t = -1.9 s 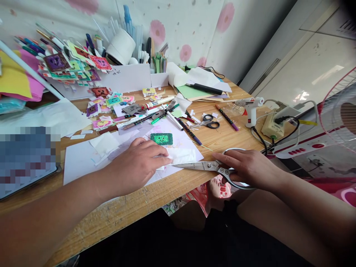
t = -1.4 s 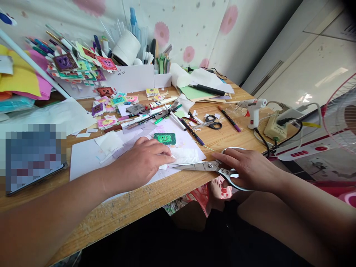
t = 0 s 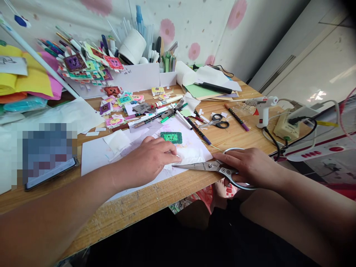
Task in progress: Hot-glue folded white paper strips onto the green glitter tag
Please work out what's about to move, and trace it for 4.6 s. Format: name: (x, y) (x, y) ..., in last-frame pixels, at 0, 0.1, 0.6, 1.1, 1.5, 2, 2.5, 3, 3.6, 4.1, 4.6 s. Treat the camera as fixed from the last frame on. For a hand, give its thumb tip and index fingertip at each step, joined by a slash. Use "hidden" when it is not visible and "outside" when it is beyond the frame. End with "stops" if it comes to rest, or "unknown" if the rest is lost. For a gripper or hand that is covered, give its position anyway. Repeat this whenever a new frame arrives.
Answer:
large silver scissors: (215, 166) (215, 167) (214, 171) (224, 130) (217, 128) (220, 126) (220, 126) (220, 126) (220, 126) (210, 134) (194, 148)
folded white paper strip: (189, 155) (189, 155) (189, 155) (189, 155) (189, 155) (184, 144) (179, 104) (155, 124) (155, 124) (144, 123) (133, 105)
left hand: (164, 157)/(181, 164) (164, 157)/(181, 164) (165, 157)/(181, 164) (175, 165)/(172, 160) (173, 157)/(171, 162) (169, 147)/(167, 154) (144, 113)/(144, 111) (163, 128)/(160, 137) (160, 130)/(158, 139) (153, 125)/(151, 134) (140, 114)/(139, 122)
right hand: (232, 169)/(214, 157) (232, 170)/(214, 157) (226, 172)/(210, 160) (232, 142)/(230, 128) (224, 138)/(221, 128) (190, 142)/(190, 146) (188, 115)/(190, 125) (167, 135)/(172, 144) (219, 139)/(213, 131) unknown

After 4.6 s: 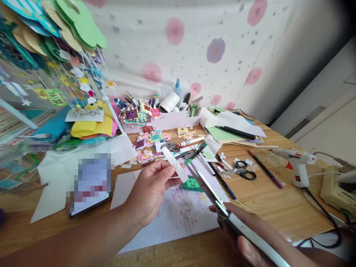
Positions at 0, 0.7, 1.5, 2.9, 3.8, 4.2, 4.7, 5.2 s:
large silver scissors: (225, 214) (218, 213) (215, 218) (208, 221) (208, 221) (246, 178) (249, 174) (253, 176)
folded white paper strip: (175, 165) (174, 162) (173, 165) (179, 172) (180, 177) (162, 153) (177, 169) (182, 171)
left hand: (177, 167)/(174, 173) (174, 164)/(174, 169) (175, 167)/(172, 174) (182, 175)/(177, 185) (188, 183)/(182, 194) (168, 156)/(163, 161) (180, 170)/(173, 176) (184, 173)/(183, 181)
right hand: (236, 242)/(214, 206) (223, 241)/(202, 221) (227, 252)/(203, 215) (217, 252)/(199, 212) (221, 253)/(197, 214) (240, 187)/(237, 171) (252, 182)/(250, 170) (225, 179)/(219, 175)

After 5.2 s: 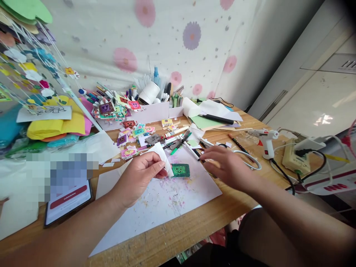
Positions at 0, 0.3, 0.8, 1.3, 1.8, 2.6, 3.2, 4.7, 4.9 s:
folded white paper strip: (164, 159) (163, 159) (171, 167) (185, 158) (200, 189) (196, 189) (203, 180) (183, 167) (190, 167)
green glitter tag: (180, 171) (180, 172) (183, 173) (186, 177) (179, 176) (174, 176) (178, 179) (185, 189) (189, 188)
left hand: (167, 161)/(166, 169) (165, 161)/(163, 168) (172, 172)/(171, 179) (176, 180)/(173, 180) (168, 181)/(166, 177) (163, 177)/(167, 173) (165, 181)/(170, 180) (170, 184)/(184, 181) (171, 184)/(184, 183)
right hand: (207, 162)/(202, 159) (184, 180)/(175, 165) (181, 185)/(176, 161) (183, 162)/(188, 163) (196, 177)/(191, 180) (189, 185)/(184, 187) (196, 178)/(191, 180) (181, 182)/(182, 165) (193, 171)/(193, 160)

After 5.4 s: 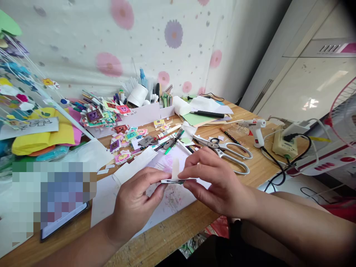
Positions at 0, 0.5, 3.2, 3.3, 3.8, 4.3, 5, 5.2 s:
green glitter tag: (177, 181) (173, 185) (163, 162) (164, 161) (162, 159) (164, 163) (168, 168) (168, 167)
white hot glue gun: (254, 127) (254, 127) (232, 122) (227, 126) (228, 148) (214, 171) (215, 175) (217, 177)
left hand: (162, 182)/(171, 176) (159, 184)/(169, 181) (153, 168)/(156, 160) (155, 166)/(159, 160) (152, 169)/(158, 156) (157, 171)/(164, 160) (161, 174)/(168, 164) (160, 174)/(168, 165)
right hand: (187, 182)/(181, 180) (182, 184)/(174, 188) (238, 148)/(232, 134) (234, 154)/(228, 139) (215, 173)/(208, 161) (204, 181)/(206, 184) (206, 182)/(210, 187) (209, 184)/(212, 188)

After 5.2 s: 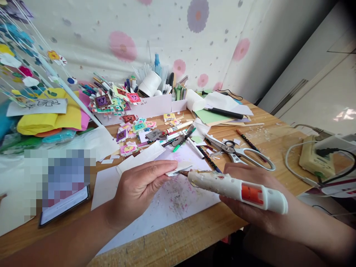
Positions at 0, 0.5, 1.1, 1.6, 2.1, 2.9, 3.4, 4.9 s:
green glitter tag: (179, 170) (179, 169) (178, 170) (178, 171) (180, 173) (177, 174) (176, 172) (168, 157)
white hot glue gun: (235, 189) (234, 188) (228, 178) (222, 174) (226, 176) (229, 178) (232, 171) (246, 160)
left hand: (169, 176)/(179, 167) (169, 174)/(179, 165) (169, 172)/(178, 165) (170, 173)/(178, 165) (170, 176)/(180, 168) (168, 177)/(181, 168) (166, 173)/(177, 165) (156, 151)/(162, 152)
right hand: (227, 197)/(231, 204) (228, 192)/(230, 202) (221, 189)/(223, 194) (222, 188)/(221, 185) (223, 190)/(230, 189) (222, 194)/(222, 190) (227, 199)/(224, 194) (233, 180)/(235, 181)

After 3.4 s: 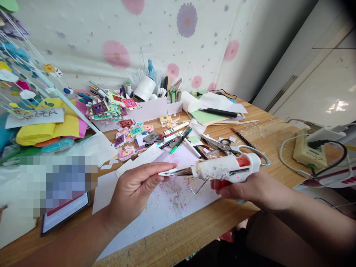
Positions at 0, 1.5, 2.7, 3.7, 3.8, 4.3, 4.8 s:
green glitter tag: (172, 172) (165, 159) stops
white hot glue gun: (225, 168) (238, 156) stops
left hand: (163, 174)/(173, 166) (152, 153)/(159, 154) (150, 154)/(158, 152) (148, 153)/(157, 152) (153, 155)/(158, 154) (159, 160)/(158, 157) (153, 153)/(157, 155)
right hand: (221, 195)/(219, 190) (227, 176)/(229, 177) stops

